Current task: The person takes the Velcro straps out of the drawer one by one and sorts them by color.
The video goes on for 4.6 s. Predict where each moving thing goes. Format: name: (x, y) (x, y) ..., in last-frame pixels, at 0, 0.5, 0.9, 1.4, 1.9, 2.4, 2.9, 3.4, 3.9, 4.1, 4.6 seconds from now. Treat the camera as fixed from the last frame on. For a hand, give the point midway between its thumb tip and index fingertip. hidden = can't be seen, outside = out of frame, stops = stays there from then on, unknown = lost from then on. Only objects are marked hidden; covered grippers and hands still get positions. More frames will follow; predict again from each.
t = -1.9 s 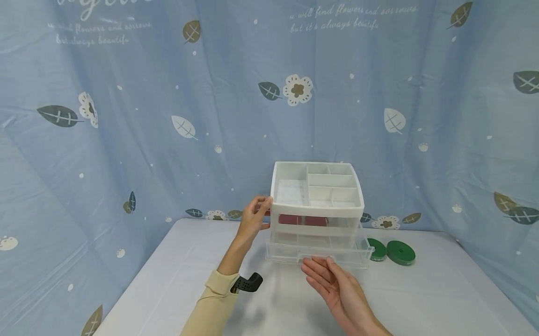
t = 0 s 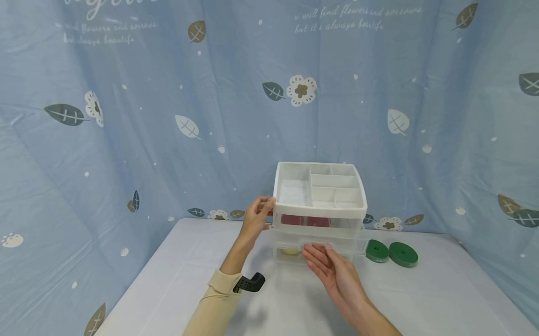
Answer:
right hand: (319, 246) (318, 241) (316, 235) (315, 228) (316, 229) (315, 245) (320, 245) (320, 244) (320, 245) (320, 247) (322, 254)

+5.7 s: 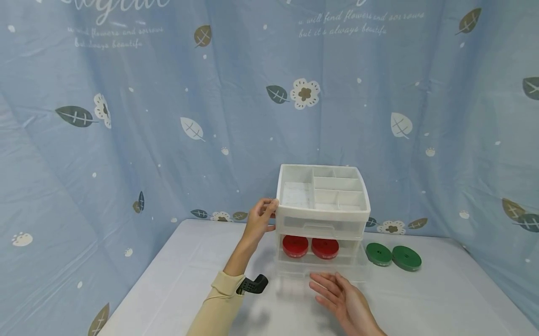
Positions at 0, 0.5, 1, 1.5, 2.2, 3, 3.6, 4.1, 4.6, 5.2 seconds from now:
right hand: (326, 274) (324, 279) (324, 283) (321, 284) (320, 284) (341, 248) (326, 254) (318, 256) (315, 251) (315, 258)

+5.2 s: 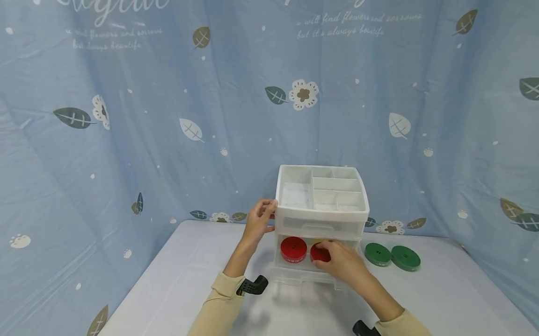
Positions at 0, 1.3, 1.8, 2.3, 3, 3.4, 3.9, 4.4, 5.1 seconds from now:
red Velcro strap roll: (323, 254) (322, 258) (324, 258) (327, 258) (343, 256) (354, 262) (373, 266) (390, 269) (388, 282)
right hand: (314, 259) (313, 262) (314, 263) (317, 260) (334, 261) (345, 265) (365, 268) (382, 268) (379, 286)

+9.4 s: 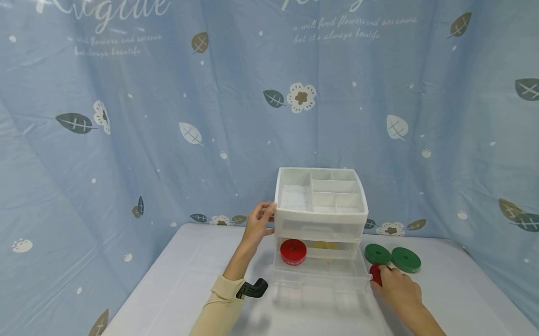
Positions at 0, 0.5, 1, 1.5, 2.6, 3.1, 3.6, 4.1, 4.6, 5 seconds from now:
right hand: (377, 285) (379, 284) (375, 274) (361, 267) (314, 268) (298, 263) (289, 258) (285, 260) (285, 262) (283, 265)

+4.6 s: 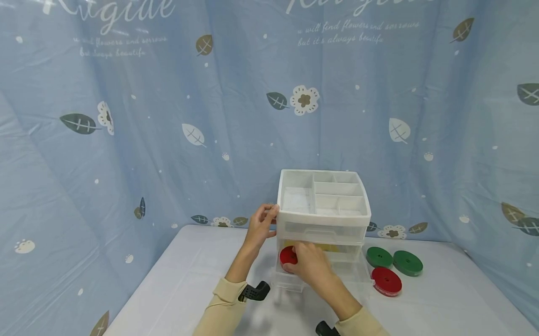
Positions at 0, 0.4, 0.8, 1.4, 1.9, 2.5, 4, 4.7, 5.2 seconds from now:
red Velcro strap roll: (291, 258) (294, 262) (296, 262) (296, 262) (296, 262) (297, 260) (353, 262) (380, 261) (400, 264)
right hand: (287, 264) (286, 267) (287, 269) (287, 268) (286, 267) (286, 265) (341, 265) (371, 261) (394, 264)

